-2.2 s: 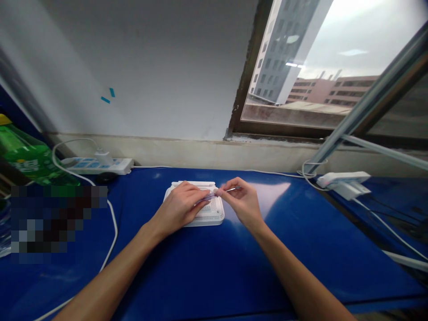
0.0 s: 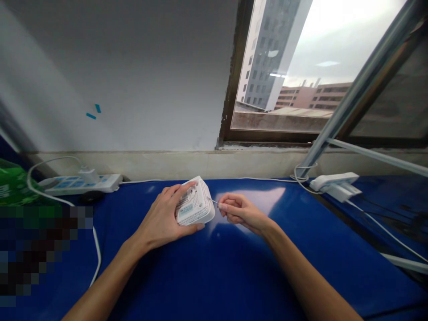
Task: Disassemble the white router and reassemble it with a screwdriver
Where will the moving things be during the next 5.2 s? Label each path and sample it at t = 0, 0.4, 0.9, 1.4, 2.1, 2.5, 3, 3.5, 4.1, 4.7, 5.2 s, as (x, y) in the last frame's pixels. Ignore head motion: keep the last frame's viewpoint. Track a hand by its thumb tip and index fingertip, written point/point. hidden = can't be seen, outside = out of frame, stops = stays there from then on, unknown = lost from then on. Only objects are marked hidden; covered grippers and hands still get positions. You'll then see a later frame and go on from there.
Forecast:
white vented router cover: (189, 203) (189, 220) (189, 227) (186, 224) (186, 215) (188, 216) (185, 217) (189, 219) (189, 218) (189, 217) (196, 213)
white router housing shell: (204, 220) (203, 246) (202, 256) (201, 251) (204, 232) (209, 232) (177, 252) (195, 254) stops
small clear-handled screwdriver: (223, 205) (230, 210) (232, 215) (228, 213) (223, 203) (227, 208) (228, 210) (219, 229) (221, 231) (220, 237) (215, 248)
left hand: (200, 226)/(196, 182) (194, 250)/(204, 196) (191, 261)/(208, 206) (194, 255)/(206, 202) (195, 235)/(197, 186) (207, 237)/(203, 191) (189, 239)/(186, 195) (182, 258)/(190, 200) (185, 260)/(192, 199) (186, 259)/(192, 199) (197, 251)/(197, 201)
right hand: (221, 206)/(220, 208) (227, 209)/(230, 212) (227, 218)/(229, 221) (223, 215)/(226, 218) (219, 202)/(224, 206) (222, 208)/(227, 213) (223, 212)/(226, 216) (217, 231)/(218, 234) (220, 232)/(221, 239) (220, 238)/(223, 245) (215, 251)/(216, 252)

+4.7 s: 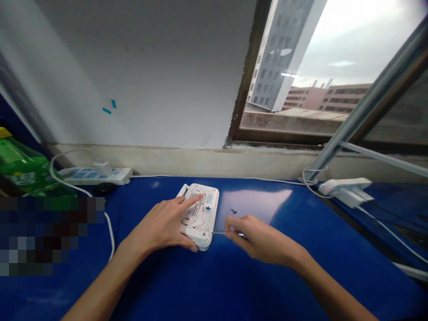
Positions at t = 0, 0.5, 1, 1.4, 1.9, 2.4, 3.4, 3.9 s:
white vented router cover: (198, 212) (205, 210) (196, 213) (194, 218) (194, 218) (194, 219) (193, 210) (164, 193)
white router housing shell: (203, 247) (203, 246) (199, 235) (194, 243) stops
small clear-handled screwdriver: (229, 234) (224, 242) (237, 216) (229, 213) hidden hidden (235, 229) (235, 229)
left hand: (195, 252)/(201, 195) (205, 245)/(206, 198) (191, 237)/(199, 194) (186, 244)/(198, 195) (186, 243)/(200, 190) (185, 242)/(199, 191) (181, 211)/(187, 199) (163, 176)/(158, 163)
right hand: (228, 235)/(231, 241) (224, 247)/(224, 247) (233, 207)/(232, 203) (225, 211)/(225, 204) (212, 246)/(208, 200) (212, 244)/(206, 202) (217, 236)/(210, 200) (211, 212)/(210, 191)

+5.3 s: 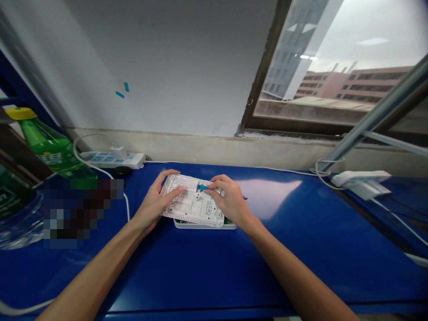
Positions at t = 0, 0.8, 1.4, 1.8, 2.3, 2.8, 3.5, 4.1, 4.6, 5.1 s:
white vented router cover: (193, 200) (195, 200) (181, 187) (210, 172) (272, 187) (270, 191) (277, 189) stops
white router housing shell: (205, 226) (205, 226) (205, 226) (205, 226) (213, 209) (210, 207) (214, 210) (209, 211) (204, 188) (204, 188)
green circuit board: (227, 220) (227, 220) (227, 220) (227, 220) (227, 220) (227, 220) (213, 206) (208, 204) (203, 187) (203, 187)
small clear-handled screwdriver: (247, 212) (247, 212) (247, 212) (247, 212) (247, 212) (247, 212) (245, 202) (246, 187) (242, 195) (239, 199)
left hand: (186, 186)/(179, 173) (188, 188)/(179, 172) (169, 177)/(160, 162) (194, 167)/(182, 149) (245, 207)/(243, 183) (246, 221)/(243, 190) (220, 232)/(228, 186) (203, 226)/(214, 186) (196, 203)/(208, 173) (197, 204)/(209, 175)
right hand: (205, 189)/(206, 191) (210, 193)/(212, 193) (222, 184)/(222, 183) (243, 169)/(237, 170) (288, 177)/(283, 177) (288, 185)/(282, 179) (241, 204)/(242, 198) (243, 183)/(235, 183) (243, 197)/(238, 198) (242, 199)/(238, 201)

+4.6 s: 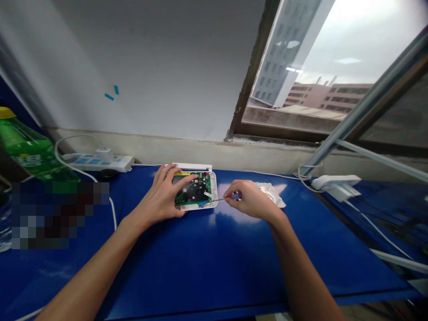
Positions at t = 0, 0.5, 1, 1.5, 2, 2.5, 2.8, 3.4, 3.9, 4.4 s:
white router housing shell: (191, 191) (191, 191) (190, 192) (192, 197) (193, 201) (193, 202) (195, 203) stops
green circuit board: (191, 190) (191, 190) (191, 191) (192, 195) (193, 199) stops
small clear-handled screwdriver: (227, 198) (224, 201) (224, 202) (226, 204) (226, 206) (225, 207) (225, 208) (224, 209) (226, 206) (233, 201)
left hand: (183, 206)/(196, 177) (184, 208)/(197, 179) (186, 210)/(196, 178) (191, 215)/(197, 180) (193, 220)/(198, 184) (194, 221)/(195, 187) (196, 223)/(196, 188) (198, 224)/(194, 188) (200, 212)/(196, 190) (195, 216)/(195, 191)
right hand: (228, 199)/(224, 201) (227, 201)/(224, 204) (226, 202)/(224, 204) (226, 203)/(225, 207) (229, 205)/(228, 211) (231, 206)/(228, 212) (234, 208)/(232, 214) (233, 207)/(230, 212) (233, 207)/(230, 209) (238, 206)/(235, 207)

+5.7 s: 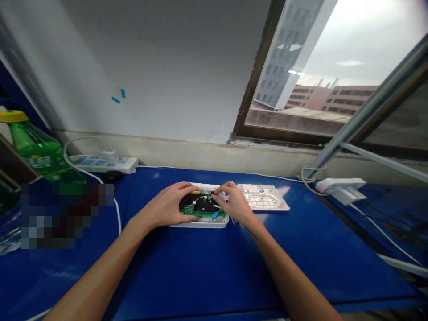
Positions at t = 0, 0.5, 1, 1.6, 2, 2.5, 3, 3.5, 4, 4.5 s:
white router housing shell: (198, 210) (201, 210) (197, 212) (200, 213) (205, 215) stops
green circuit board: (199, 204) (199, 205) (199, 206) (202, 209) (204, 204) (203, 196) (204, 190) (203, 187) (206, 193) (204, 191)
left hand: (195, 217)/(201, 192) (197, 218)/(201, 192) (195, 220)/(203, 192) (191, 234)/(204, 190) (195, 227)/(206, 185) (202, 210)/(202, 175) (194, 191)/(196, 180) (192, 192)/(194, 184) (191, 196)/(202, 194) (182, 192)/(192, 171)
right hand: (215, 196)/(214, 194) (213, 196)/(212, 197) (217, 195)/(216, 198) (220, 196)/(219, 196) (220, 189)/(221, 177) (219, 192)/(221, 178) (222, 189)/(221, 176) (220, 196)/(220, 193) (232, 199)/(217, 185) (232, 196)/(214, 184)

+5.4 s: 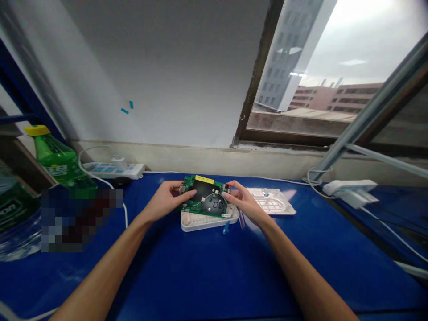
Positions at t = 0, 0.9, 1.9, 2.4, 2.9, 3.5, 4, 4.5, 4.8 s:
white router housing shell: (208, 219) (208, 219) (206, 211) stops
green circuit board: (206, 196) (230, 190) (237, 192) stops
left hand: (197, 192)/(198, 190) (192, 192)/(192, 195) (189, 203)/(188, 203) (191, 205)/(191, 206) (192, 206)/(190, 207) (191, 198)/(189, 200) stops
right hand: (224, 193)/(223, 189) (231, 175)/(226, 182) (233, 183)/(231, 182) (232, 182)/(232, 182) stops

